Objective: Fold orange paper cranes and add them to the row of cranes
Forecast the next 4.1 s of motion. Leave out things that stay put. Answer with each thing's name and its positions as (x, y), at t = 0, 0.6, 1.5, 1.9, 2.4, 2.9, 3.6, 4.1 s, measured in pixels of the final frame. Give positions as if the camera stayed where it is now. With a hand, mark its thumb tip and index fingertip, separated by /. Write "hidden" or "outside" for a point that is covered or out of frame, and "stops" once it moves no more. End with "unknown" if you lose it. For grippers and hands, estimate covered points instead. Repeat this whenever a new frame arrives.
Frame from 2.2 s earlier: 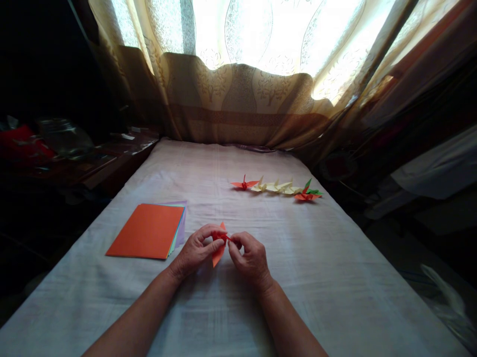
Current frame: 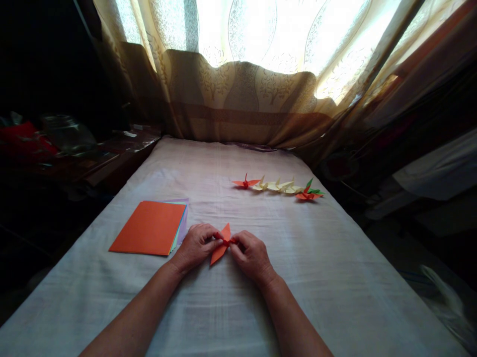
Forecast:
orange paper crane: (223, 243) (225, 246) (233, 237) (233, 237) (231, 232) (230, 233) (228, 190) (227, 174)
left hand: (223, 241)/(222, 244) (220, 241)/(218, 233) (220, 231)/(219, 238) (218, 231)/(218, 237) (217, 227)/(216, 231) (212, 226)/(213, 224) (201, 217)/(204, 214) (200, 217)/(203, 215)
right hand: (233, 244)/(231, 246) (232, 232)/(231, 232) (242, 229)/(243, 231) (245, 231)/(245, 233) (244, 228)/(243, 232) (234, 236)/(238, 241) (235, 197)/(234, 203) (230, 177)/(230, 182)

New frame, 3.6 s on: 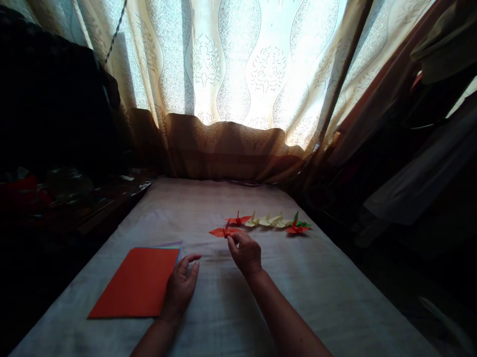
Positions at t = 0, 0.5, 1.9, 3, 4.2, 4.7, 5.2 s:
orange paper crane: (224, 232) (222, 214) (222, 219) stops
orange paper sheet: (137, 282) (137, 282) (137, 282) (142, 281) (198, 279) (202, 282) (203, 290)
left hand: (197, 263)/(200, 259) (197, 263)/(199, 260) (197, 264)/(200, 259) (155, 284)/(145, 268) (209, 292)/(211, 274) (190, 284)/(184, 265) (194, 268)/(193, 267)
right hand: (230, 238)/(230, 243) (224, 216)/(225, 220) (222, 223)/(225, 228) (229, 275)/(232, 287) (233, 272)/(230, 270) (233, 273)/(231, 266) (246, 264)/(244, 257)

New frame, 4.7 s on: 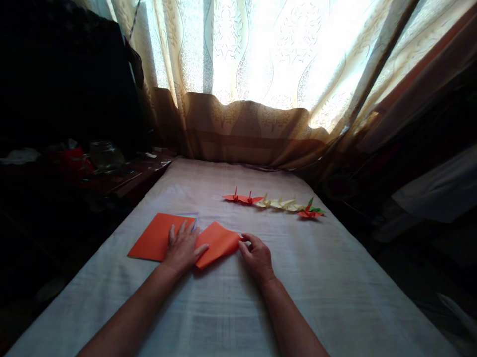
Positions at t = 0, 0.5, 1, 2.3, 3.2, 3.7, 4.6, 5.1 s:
orange paper sheet: (215, 245) (215, 250) (214, 245) (233, 253) stops
left hand: (204, 245)/(199, 231) (208, 232)/(207, 232) (213, 241)/(207, 223) (220, 266)/(224, 268) (238, 298)/(242, 264) stops
right hand: (242, 241)/(241, 236) (254, 235)/(253, 231) (261, 236)/(258, 233) (256, 271)/(249, 272) (246, 253)/(246, 257) (246, 251)/(247, 255) (264, 251)/(261, 253) (249, 276)/(244, 269)

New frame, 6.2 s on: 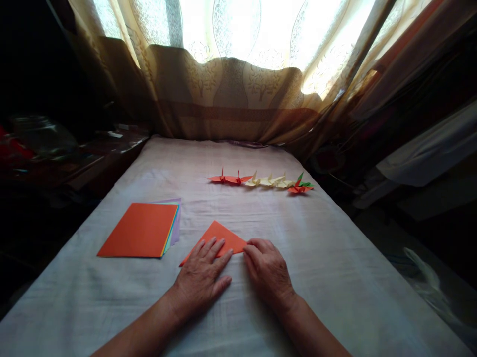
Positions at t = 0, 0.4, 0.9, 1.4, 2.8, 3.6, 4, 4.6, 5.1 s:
orange paper sheet: (216, 242) (215, 243) (216, 244) (213, 243) (225, 220) (227, 222) (230, 223) stops
left hand: (228, 278)/(231, 252) (228, 281)/(231, 253) (192, 296)/(204, 261) (182, 296)/(195, 263) (246, 251)/(239, 229) (205, 257)/(198, 236) (214, 234)/(211, 219) (208, 224)/(216, 216) (234, 247)/(244, 240)
right hand: (247, 252)/(242, 253) (239, 256)/(233, 255) (249, 251)/(245, 255) (244, 247)/(246, 248) (245, 243)/(248, 223) (246, 244)/(249, 226) (253, 239)/(252, 225) (256, 239)/(250, 237) (246, 241)/(246, 250)

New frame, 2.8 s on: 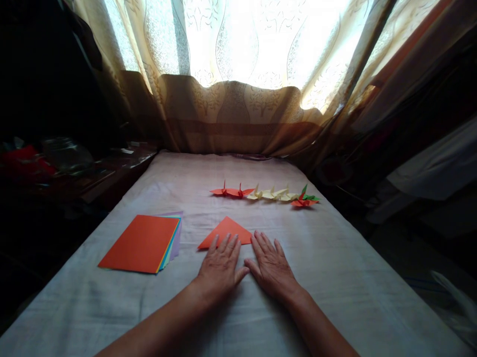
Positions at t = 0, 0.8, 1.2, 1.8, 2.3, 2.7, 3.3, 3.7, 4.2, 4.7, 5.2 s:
orange paper sheet: (227, 234) (229, 237) (232, 238) (235, 236) (233, 237) (231, 246) (217, 251) (216, 244) (214, 245) stops
left hand: (248, 269)/(241, 245) (205, 274)/(199, 250) (214, 249)/(212, 233) (209, 238)/(217, 230) (233, 264)/(244, 257) (222, 257)/(222, 263) (195, 266)/(201, 264) (192, 256)/(200, 239) (232, 283)/(228, 253) stops
right hand: (247, 259)/(251, 238) (248, 261)/(251, 242) (255, 256)/(255, 241) (258, 256)/(252, 253) (247, 258)/(247, 268) (243, 264)/(236, 251) (245, 259)/(240, 259) (240, 245)/(240, 248) stops

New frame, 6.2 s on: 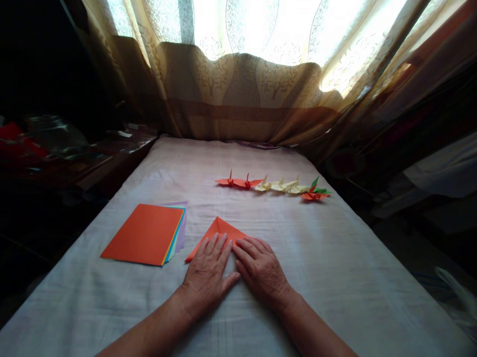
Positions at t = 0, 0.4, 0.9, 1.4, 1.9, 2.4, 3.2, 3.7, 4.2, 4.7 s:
orange paper sheet: (218, 237) (220, 236) (220, 235) (220, 235) (221, 236) (218, 237) (219, 240) (223, 239) (219, 238) (232, 258)
left hand: (237, 274)/(231, 244) (237, 273)/(231, 243) (237, 273)/(231, 243) (237, 273)/(231, 243) (235, 273)/(233, 244) (239, 276)/(236, 247) (188, 302)/(192, 264) (203, 256)/(202, 240) (207, 263)/(214, 266) (213, 269)/(224, 268)
right hand: (239, 260)/(231, 247) (238, 261)/(232, 246) (237, 261)/(233, 246) (238, 263)/(233, 244) (254, 260)/(254, 242) (242, 267)/(239, 243) (241, 265)/(241, 242) (243, 254)/(247, 231) (241, 252)/(247, 225) (260, 269)/(253, 271)

